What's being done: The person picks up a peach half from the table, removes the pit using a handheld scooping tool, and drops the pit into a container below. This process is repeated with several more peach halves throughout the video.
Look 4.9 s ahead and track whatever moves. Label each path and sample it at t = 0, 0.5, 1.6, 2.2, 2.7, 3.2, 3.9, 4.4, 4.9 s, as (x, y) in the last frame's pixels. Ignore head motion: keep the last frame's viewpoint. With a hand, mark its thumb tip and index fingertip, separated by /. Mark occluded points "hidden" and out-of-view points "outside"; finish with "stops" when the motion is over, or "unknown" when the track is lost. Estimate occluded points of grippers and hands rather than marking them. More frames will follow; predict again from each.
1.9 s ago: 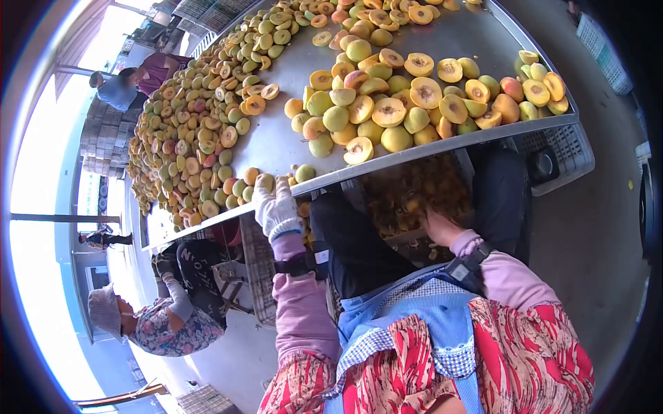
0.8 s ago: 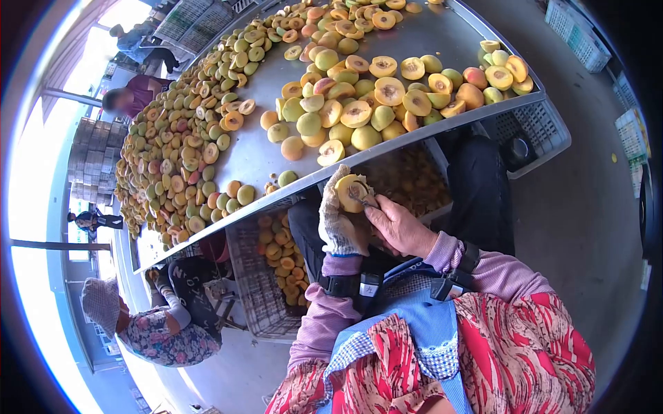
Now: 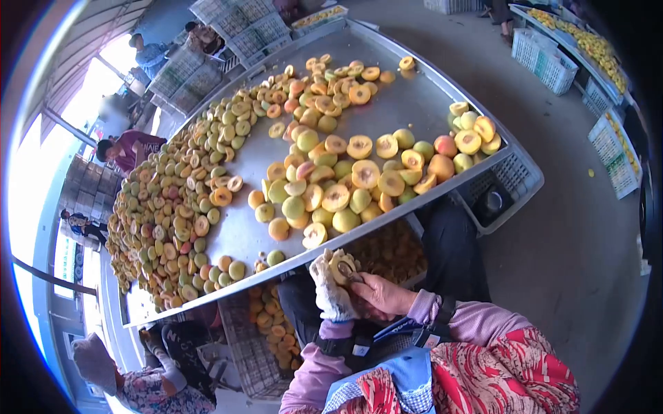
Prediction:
metal pitting tool: (352, 274) (362, 257) (399, 267) (338, 289) (341, 287) (345, 288) (347, 284) (348, 304) (359, 299)
greenish peach half: (343, 268) (363, 282) (375, 295) (326, 285) (329, 284) (334, 285) (337, 281) (343, 286) (349, 291)
peach pit: hidden hidden hidden (330, 285) (332, 283) (337, 285) (340, 281) (352, 272) (362, 264)
left hand: (324, 266)/(326, 253) (352, 287)/(360, 260) (389, 296)/(374, 275) (294, 275)/(327, 265) (293, 274)/(328, 265) (305, 264)/(333, 264) (311, 267)/(338, 263) (329, 275)/(338, 273) (327, 264)/(352, 270)
right hand: (352, 286)/(350, 290) (369, 275)/(366, 258) (392, 291)/(394, 284) (341, 299)/(345, 295) (342, 296)/(347, 290) (347, 300)/(347, 293) (350, 299)/(350, 295) (347, 310)/(364, 320) (358, 310)/(359, 305)

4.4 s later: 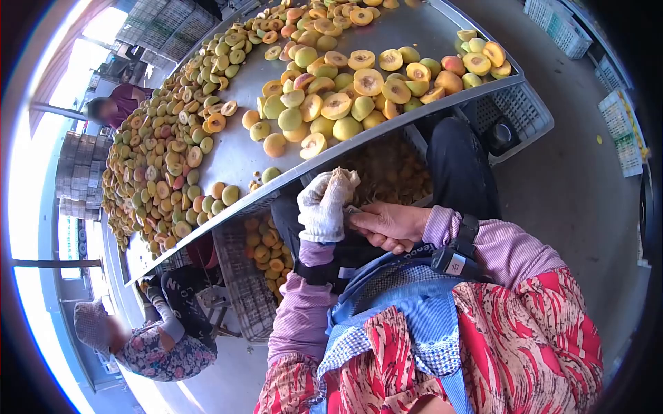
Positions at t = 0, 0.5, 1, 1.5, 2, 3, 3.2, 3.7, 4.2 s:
metal pitting tool: (351, 211) (363, 208) (384, 179) (364, 182) (339, 185) (339, 170) (334, 178) (331, 195) (325, 210)
greenish peach half: (345, 191) (352, 197) (261, 192) hidden hidden hidden hidden hidden hidden
orange peach half: (275, 145) (275, 145) (275, 145) (273, 134) (306, 178) (330, 193) (325, 204) (285, 208) (315, 211)
peach pit: (355, 179) (366, 174) (375, 170) hidden hidden hidden hidden hidden hidden
left hand: (329, 173)/(340, 176) (327, 164)/(355, 174) (231, 180)/(247, 174) (287, 142)/(271, 132) (273, 169)/(297, 158) (343, 201)/(318, 173) (340, 212)/(307, 182) (255, 209)/(281, 188) (286, 201)/(304, 186)
right hand: (350, 218)/(369, 232) (363, 221)/(363, 217) (384, 190)/(390, 180) (401, 209)/(398, 190) (342, 195)/(346, 199) (338, 191)/(343, 187) (333, 199)/(343, 195) (337, 205)/(344, 215) (328, 222)/(334, 215)

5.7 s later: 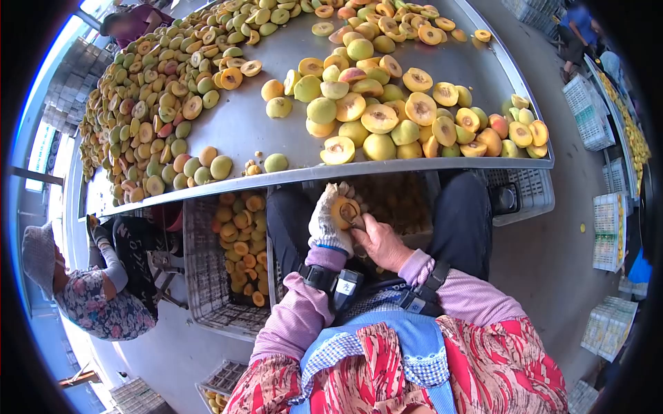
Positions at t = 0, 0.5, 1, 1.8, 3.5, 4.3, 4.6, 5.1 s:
metal pitting tool: (355, 218) (352, 215) (353, 219) (356, 217) (349, 218) (361, 223) (367, 229) (354, 222)
left hand: (331, 189)/(343, 189) (326, 185)/(339, 184) (331, 187)/(340, 185) (333, 186)/(344, 187) (335, 186)/(338, 187) (319, 189)/(344, 184) (306, 192)/(350, 195) (303, 193)/(348, 195)
right hand: (350, 232)/(359, 226) (350, 227)/(357, 222) (348, 226)/(353, 220) (351, 229)/(360, 221) (344, 230)/(348, 234) (364, 228)/(361, 245) (364, 242)/(370, 242) (350, 230)/(359, 229)

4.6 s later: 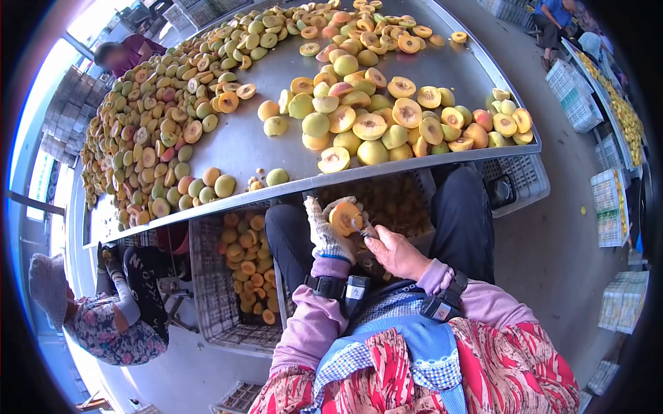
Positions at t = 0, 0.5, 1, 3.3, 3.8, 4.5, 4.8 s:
metal pitting tool: (368, 230) (355, 224) (362, 219) hidden (393, 206) (364, 213) (358, 215)
pale yellow peach half: (334, 159) (334, 159) (334, 159) (334, 159) (341, 154) (349, 205) (348, 203)
left hand: (307, 200)/(349, 200) (304, 202)/(347, 200) (325, 195)/(351, 199) (226, 188)/(215, 187) (343, 151)/(327, 143) (330, 197)/(340, 184) (326, 187)/(341, 186)
right hand: (366, 241)/(373, 242) (352, 231)/(361, 231) (362, 227)/(370, 241) (394, 238)/(393, 233) (393, 214)/(393, 210) (367, 223)/(363, 222) (361, 223)/(357, 226)

